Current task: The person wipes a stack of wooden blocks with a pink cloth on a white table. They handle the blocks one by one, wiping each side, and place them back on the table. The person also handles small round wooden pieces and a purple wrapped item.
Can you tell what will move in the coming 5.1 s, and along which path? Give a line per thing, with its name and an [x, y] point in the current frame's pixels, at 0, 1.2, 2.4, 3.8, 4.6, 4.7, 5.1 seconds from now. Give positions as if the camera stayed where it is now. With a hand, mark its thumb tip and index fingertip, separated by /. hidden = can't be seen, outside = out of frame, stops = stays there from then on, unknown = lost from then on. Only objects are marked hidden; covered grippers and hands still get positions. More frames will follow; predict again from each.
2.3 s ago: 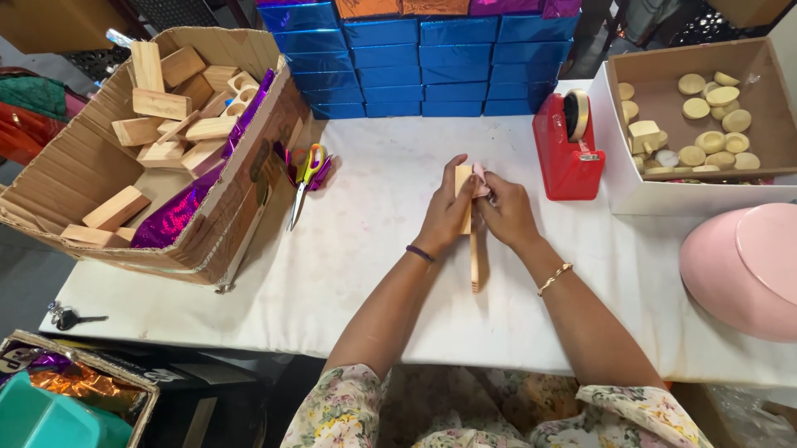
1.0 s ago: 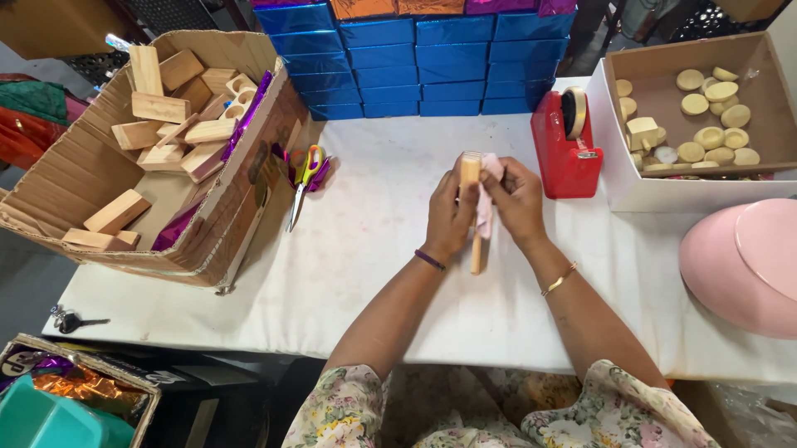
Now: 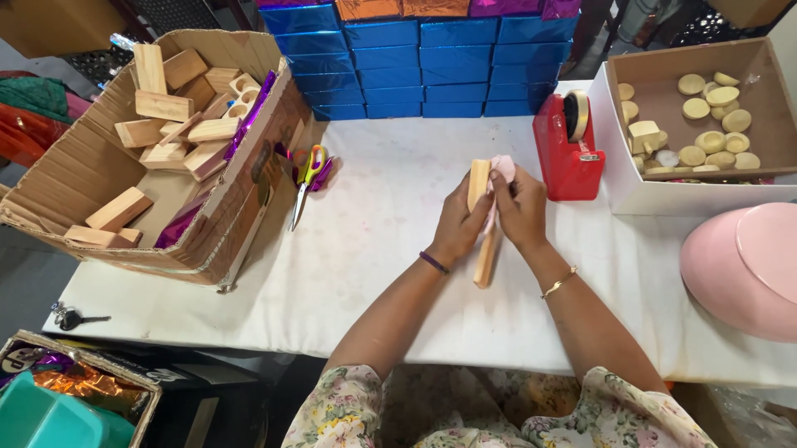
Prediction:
wooden box with swivel lid: [478, 189] [473, 174] [488, 179] [470, 168] stops
pink cloth: [501, 174] [497, 168] [516, 182] [486, 183] [479, 193] [482, 199] [478, 194]
left hand: [488, 191]/[488, 168] [476, 180]/[489, 162] [494, 192]/[485, 159] [461, 173]/[483, 177] [466, 177]/[474, 173] [472, 182]/[472, 169] [460, 174]/[485, 175]
right hand: [495, 172]/[490, 173] [490, 175]/[499, 157] [508, 164]/[500, 161] [480, 200]/[478, 192] [475, 199]/[471, 196] [475, 194]/[467, 194] [472, 200]/[473, 190]

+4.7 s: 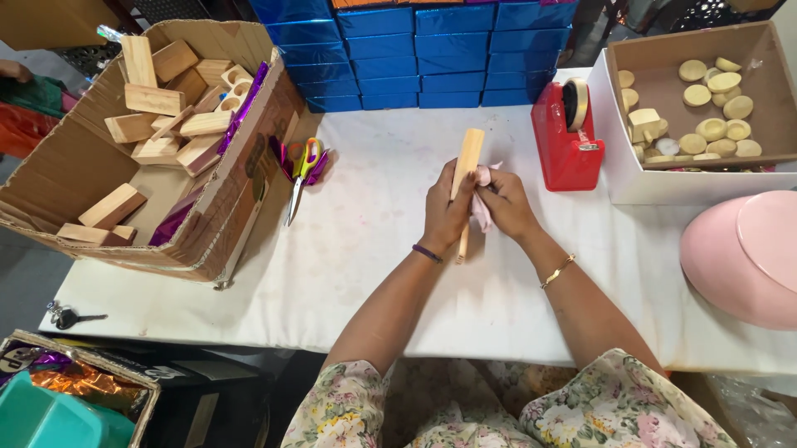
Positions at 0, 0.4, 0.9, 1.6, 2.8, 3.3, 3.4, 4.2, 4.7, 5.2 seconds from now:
pink cloth: [481, 190] [477, 185] [472, 187] [493, 159] [493, 170] [494, 173] [493, 165] [498, 159] [485, 164] [474, 159]
left hand: [470, 173]/[470, 160] [458, 165]/[483, 165] [455, 162]/[487, 172] [462, 166]/[480, 176] [469, 173]/[480, 158] [479, 183]/[469, 145] [476, 181]/[469, 145] [497, 200]/[469, 146] [473, 178]/[487, 169] [481, 205]/[463, 141]
right hand: [474, 186]/[465, 186] [470, 192]/[472, 181] [474, 192]/[470, 188] [494, 177]/[493, 169] [491, 170]/[495, 160] [490, 166]/[497, 161] [488, 165]/[495, 156] [483, 169]/[479, 159] [489, 174]/[491, 167] [485, 179]/[478, 158]

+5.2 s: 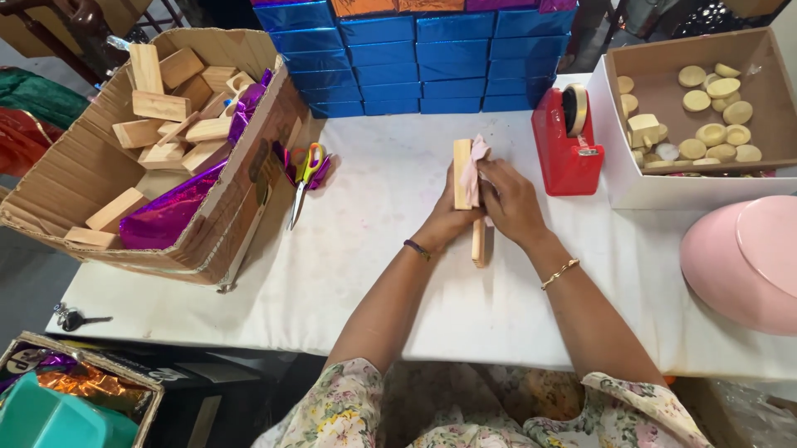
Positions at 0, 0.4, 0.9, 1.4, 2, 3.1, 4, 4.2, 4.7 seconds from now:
wooden box with swivel lid: [463, 175] [472, 179] [474, 175] [469, 170] [479, 174] [483, 173] [475, 169] stops
pink cloth: [476, 164] [491, 178] [494, 163] [491, 173] [495, 192] [503, 198] [487, 189] [486, 192] [494, 179]
left hand: [483, 210]/[465, 147] [486, 214]/[477, 167] [478, 215]/[469, 146] [481, 199]/[464, 148] [483, 188]/[483, 156] [476, 180]/[487, 185] [468, 172]/[485, 181] [466, 176]/[484, 182] [467, 174]/[489, 190]
right hand: [487, 184]/[480, 164] [487, 174]/[481, 173] [492, 177]/[488, 168] [495, 180]/[489, 169] [494, 174]/[494, 164] [499, 164]/[490, 164] [490, 176]/[494, 173] [490, 176]/[490, 172] [492, 172]/[501, 157]

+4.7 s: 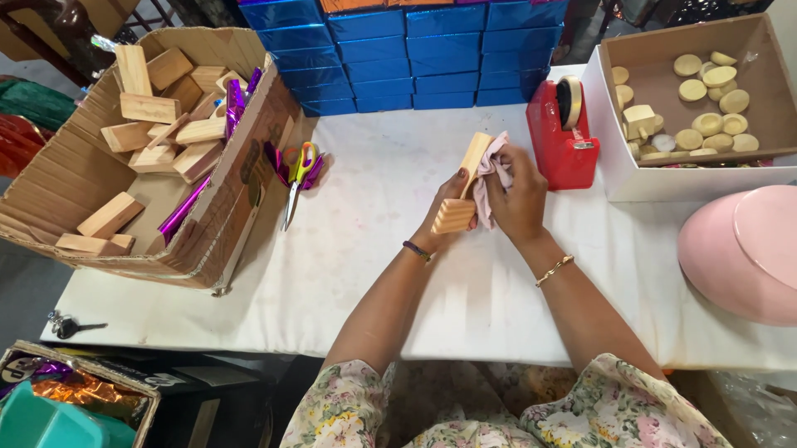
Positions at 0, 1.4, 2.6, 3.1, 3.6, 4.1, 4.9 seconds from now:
wooden box with swivel lid: [472, 163] [471, 165] [471, 174] [466, 173] [471, 172] [464, 168] [405, 161]
pink cloth: [491, 173] [489, 189] [486, 189] [486, 195] [493, 195] [488, 192] [424, 208]
left hand: [464, 168]/[486, 184] [464, 173]/[485, 171] [482, 182]/[481, 176] [472, 177]/[488, 173] [488, 183]/[480, 176] [477, 182]/[478, 178] [384, 156]/[418, 152]
right hand: [488, 166]/[498, 151] [489, 167]/[492, 157] [489, 176]/[487, 160] [488, 174]/[486, 163] [490, 173]/[487, 163] [483, 167]/[482, 162] [434, 219]/[426, 198]

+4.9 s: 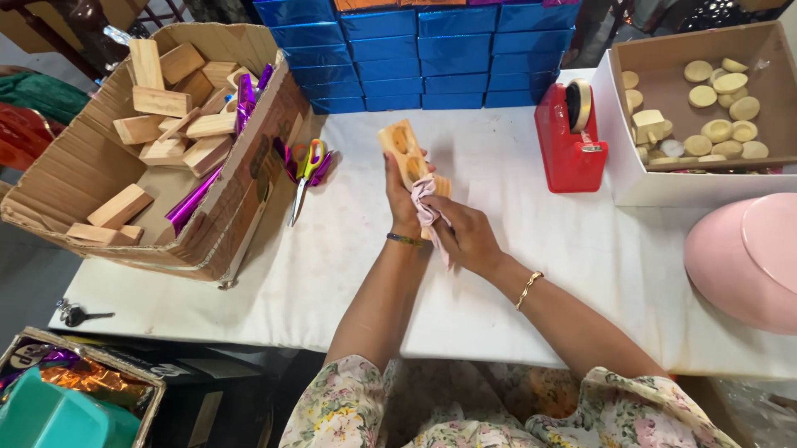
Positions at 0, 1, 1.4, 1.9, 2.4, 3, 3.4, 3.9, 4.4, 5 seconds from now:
wooden box with swivel lid: [408, 159] [441, 173] [419, 168] [421, 155] [434, 147] [460, 152] [473, 150] [440, 149] [412, 152] [410, 152]
pink cloth: [427, 207] [470, 212] [468, 182] [435, 194] [429, 193] [444, 189] [451, 187] [433, 191] stops
left hand: [387, 154]/[421, 151] [428, 174]/[452, 165] [427, 162]/[424, 151] [414, 162]/[444, 163] [400, 156]/[447, 158] [422, 159]/[467, 163] [428, 164]/[471, 162] [402, 162]/[447, 151] [390, 160]/[419, 135] [387, 165]/[423, 139]
right hand: [437, 218]/[429, 197] [469, 179]/[458, 172] [457, 186]/[451, 172] [447, 207]/[443, 176] [443, 215]/[438, 183] [447, 198]/[446, 177] [450, 197]/[450, 176] [438, 211]/[435, 190] [440, 214]/[432, 192] [442, 207]/[433, 191]

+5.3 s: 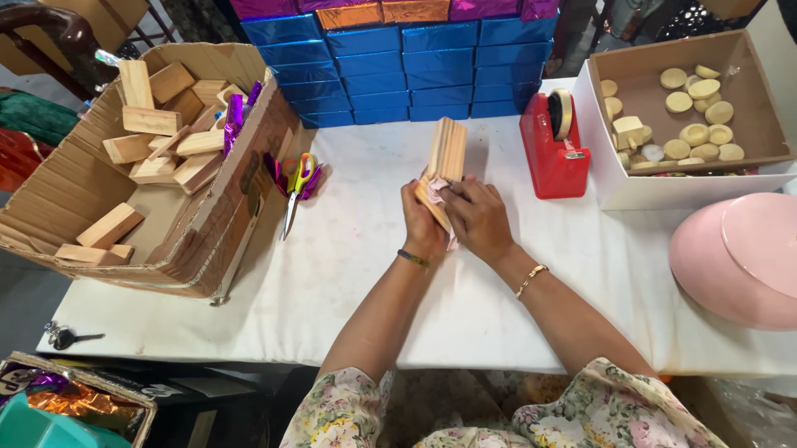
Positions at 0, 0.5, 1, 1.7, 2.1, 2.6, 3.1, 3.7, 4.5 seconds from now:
wooden box with swivel lid: [440, 168] [436, 152] [485, 187] [463, 155] [494, 179] [495, 168] [498, 161] [493, 139] [468, 160]
pink cloth: [437, 193] [457, 181] [507, 152] [460, 171] [515, 158] [524, 157] [528, 148] [531, 138] [486, 157]
left hand: [416, 180]/[450, 162] [434, 167]/[430, 152] [491, 202]/[484, 168] [465, 192]/[461, 158] [483, 212]/[490, 172] [596, 314]/[618, 258] outside [464, 166]/[479, 173] [481, 170]/[484, 156]
right hand: [449, 206]/[443, 193] [469, 192]/[464, 179] [503, 164]/[499, 145] [467, 187]/[460, 164] [513, 146]/[513, 135] [510, 150]/[520, 137] [517, 140]/[525, 127] [513, 137]/[538, 115] [499, 160]/[503, 147]

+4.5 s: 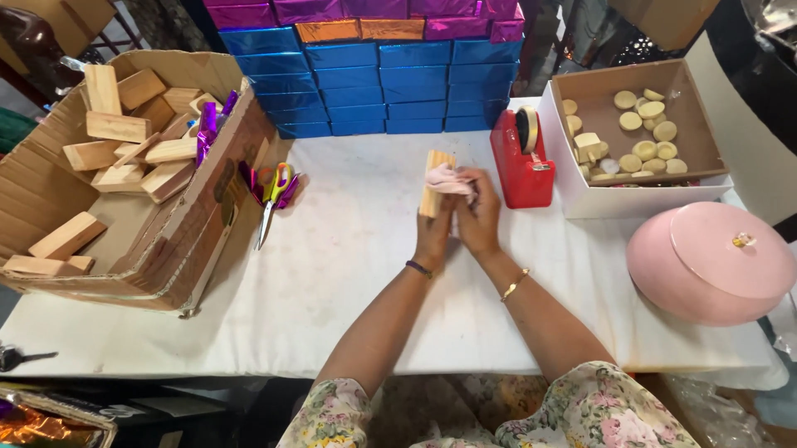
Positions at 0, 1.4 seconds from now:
wooden box with swivel lid: [433, 184] [418, 190]
left hand: [445, 194]/[449, 181] [446, 193]/[431, 181]
right hand: [462, 185]/[465, 173] [436, 216]/[431, 214]

